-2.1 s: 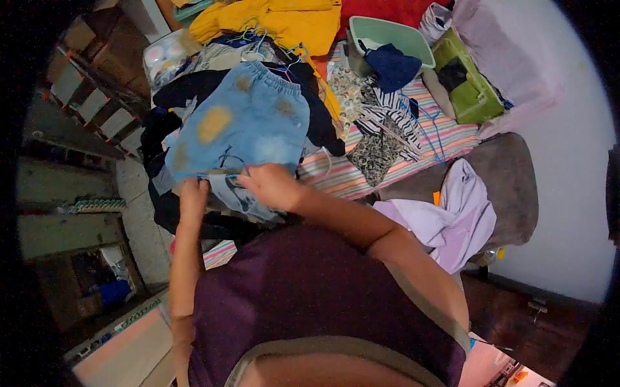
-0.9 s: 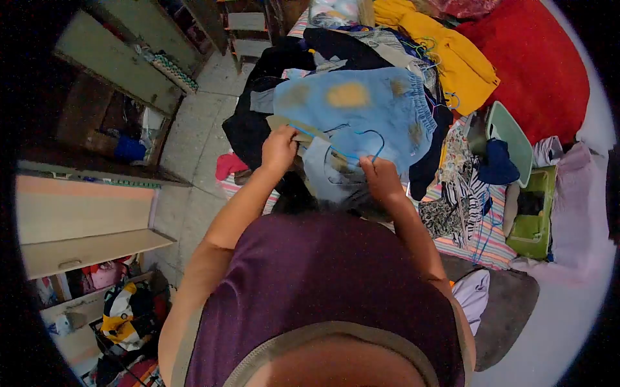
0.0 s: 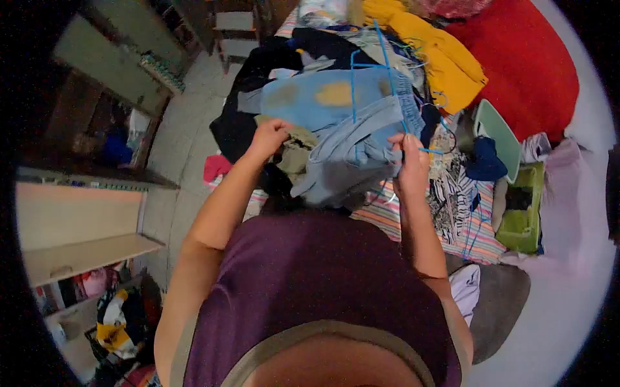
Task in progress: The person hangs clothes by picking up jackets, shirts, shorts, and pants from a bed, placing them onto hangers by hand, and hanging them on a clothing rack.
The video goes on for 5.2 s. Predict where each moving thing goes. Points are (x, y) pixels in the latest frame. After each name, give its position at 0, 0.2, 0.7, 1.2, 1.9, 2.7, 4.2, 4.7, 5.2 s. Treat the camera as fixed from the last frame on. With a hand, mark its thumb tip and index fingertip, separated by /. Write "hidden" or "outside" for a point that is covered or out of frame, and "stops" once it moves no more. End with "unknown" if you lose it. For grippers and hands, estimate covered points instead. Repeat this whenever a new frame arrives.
gray-blue shorts: (351, 160) (349, 153) (365, 134) (380, 151) (418, 146) (381, 155) (212, 357) (202, 369) (185, 382)
blue hanger: (403, 121) (379, 121) (403, 108) (438, 100) (497, 109) (370, 90) (181, 334) (153, 345) (160, 377)
olive green garment: (291, 153) (298, 153) (295, 151) (295, 155) (318, 145) (295, 129) stops
left hand: (287, 132)/(290, 129) (307, 131)/(309, 128) (283, 132)/(285, 124) (325, 158)/(336, 150) (314, 103)/(318, 98) (366, 127)/(363, 104) (231, 364)/(222, 347) (219, 375)/(210, 364) (190, 376)/(188, 366)
right hand: (407, 138)/(392, 140) (394, 121)/(380, 125) (430, 102)/(418, 100) (439, 111)/(425, 103) (501, 128)/(492, 109) (390, 101)/(377, 101) (165, 332)/(154, 324) (131, 343)/(130, 343) (151, 376)/(154, 373)

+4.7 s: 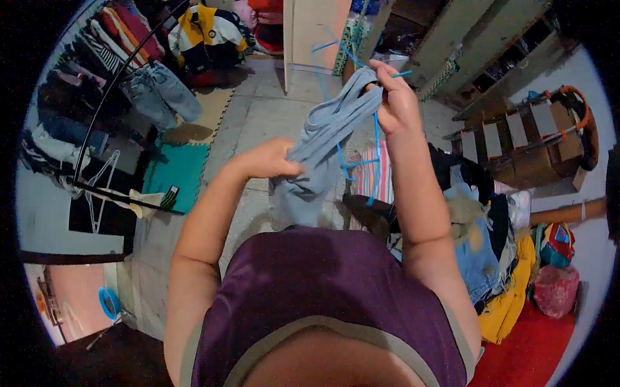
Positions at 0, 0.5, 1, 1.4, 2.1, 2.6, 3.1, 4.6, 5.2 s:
gray-blue shorts: (318, 150) (316, 129) (326, 134) (307, 139) (296, 146) (277, 153) (232, 185) (141, 124) (143, 151)
blue hanger: (370, 97) (341, 82) (348, 77) (333, 83) (309, 108) (256, 131) (169, 176) (104, 112) (105, 126)
left hand: (301, 172)/(303, 160) (306, 129)/(308, 129) (289, 90)/(281, 80) (271, 106)/(268, 98) (252, 144)/(249, 135) (215, 176)/(209, 169) (146, 215)/(145, 209) (137, 227)/(138, 226) (145, 223)/(146, 223)
right hand: (383, 70)/(373, 65) (355, 76)/(337, 79) (355, 71)/(339, 75) (355, 76)/(346, 86) (337, 73)/(327, 67) (307, 79)/(295, 68) (240, 150)/(234, 148) (125, 112)/(127, 112) (122, 124)/(122, 122)

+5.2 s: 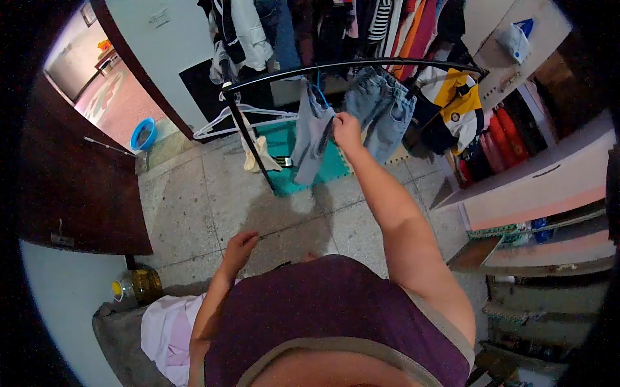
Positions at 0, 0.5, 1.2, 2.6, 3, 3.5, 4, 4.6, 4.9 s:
left hand: (256, 239)/(256, 235) (278, 256)/(278, 253) (321, 346)/(326, 343) outside outside outside outside stops
right hand: (335, 119)/(337, 115) (367, 278)/(369, 277) (298, 382)/(292, 382) outside outside outside outside outside outside

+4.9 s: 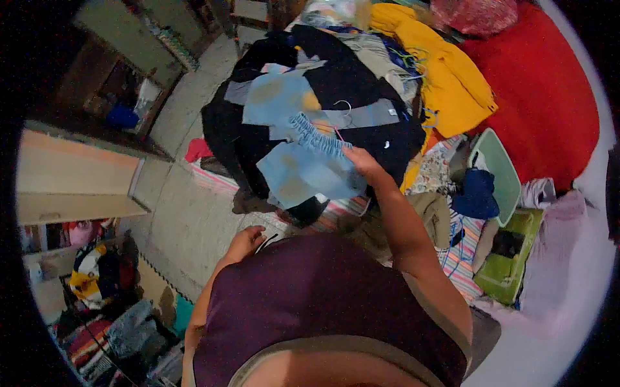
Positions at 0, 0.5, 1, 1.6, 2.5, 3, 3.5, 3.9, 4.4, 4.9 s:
denim shorts with yellow patches: (302, 145) (251, 139) (176, 184) (140, 261) (151, 299) (172, 289) (180, 280) (168, 273) (175, 284) (174, 303)
pink hanger: (336, 134) (213, 163) (108, 219) (95, 282) (112, 318) (132, 315) (134, 307) (135, 289) (151, 290) (177, 307)
left hand: (263, 238)/(262, 229) (243, 188)/(241, 180) (125, 234)/(125, 227) (108, 294)/(108, 288) (126, 335)/(121, 326) (141, 327)/(138, 321) (137, 321)/(136, 320) (142, 315)/(137, 311) (147, 321)/(142, 315) (147, 344)/(142, 337)
right hand: (344, 148)/(340, 153) (248, 216)/(239, 196) (278, 209)/(272, 203) (252, 218)/(249, 211) (158, 277)/(152, 268) (123, 314)/(135, 315) (133, 305)/(139, 300) (132, 287)/(138, 286) (140, 294)/(149, 294) (137, 307)/(143, 307)

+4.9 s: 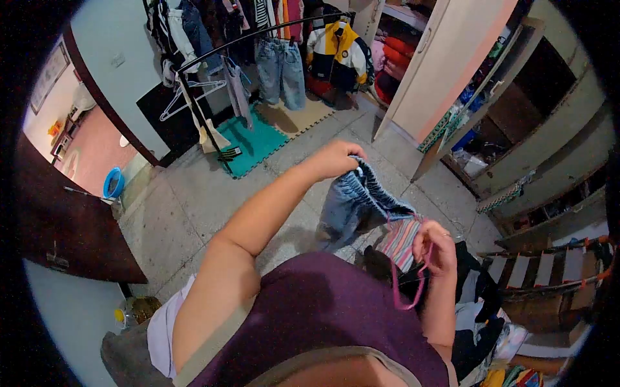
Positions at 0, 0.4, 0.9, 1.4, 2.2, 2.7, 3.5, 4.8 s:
denim shorts with yellow patches: (356, 203) (360, 195) (377, 201) (371, 209) (366, 216) (373, 211) (358, 213) (343, 164)
pink hanger: (412, 266) (416, 262) (429, 277) (449, 277) (454, 192) (415, 196) (396, 192) (347, 99)
left hand: (355, 167)/(363, 163) (382, 161)/(386, 153) (397, 182)/(407, 171) (402, 181)/(410, 168) (399, 182)/(405, 173) (383, 181)/(386, 173) (350, 155)/(352, 147) (293, 105)/(299, 97)
right hand: (435, 227)/(425, 226) (431, 233)/(421, 232) (450, 230)/(444, 232) (473, 240)/(465, 242) (473, 218)/(462, 209) (433, 217)/(427, 212) (405, 197)/(402, 197) (388, 135)/(388, 136)

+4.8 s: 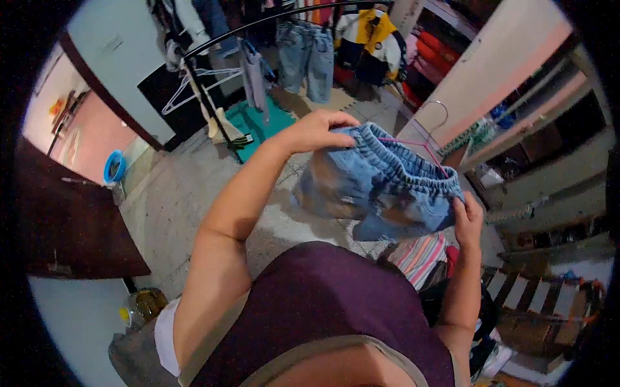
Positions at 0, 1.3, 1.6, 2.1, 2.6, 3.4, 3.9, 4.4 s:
denim shorts with yellow patches: (378, 189) (304, 62) (291, 71) (291, 77) stops
pink hanger: (418, 147) (307, 15) (297, 20) hidden hidden hidden hidden hidden
black and gray jacket: (479, 385) (479, 385) (479, 385) (479, 385) (479, 385) (479, 385) outside outside
left hand: (350, 145)/(356, 130) (275, 221)/(274, 219) (287, 220)/(283, 217) (295, 219)/(289, 214) (332, 226)/(336, 220) (379, 312)/(383, 306) (390, 330)/(394, 325) (398, 341)/(400, 335)
right hand: (454, 200)/(451, 198) (324, 30)/(322, 31) (307, 37)/(308, 37) (381, 165)/(384, 165) (381, 319)/(382, 320) outside outside (429, 385)/(431, 384)

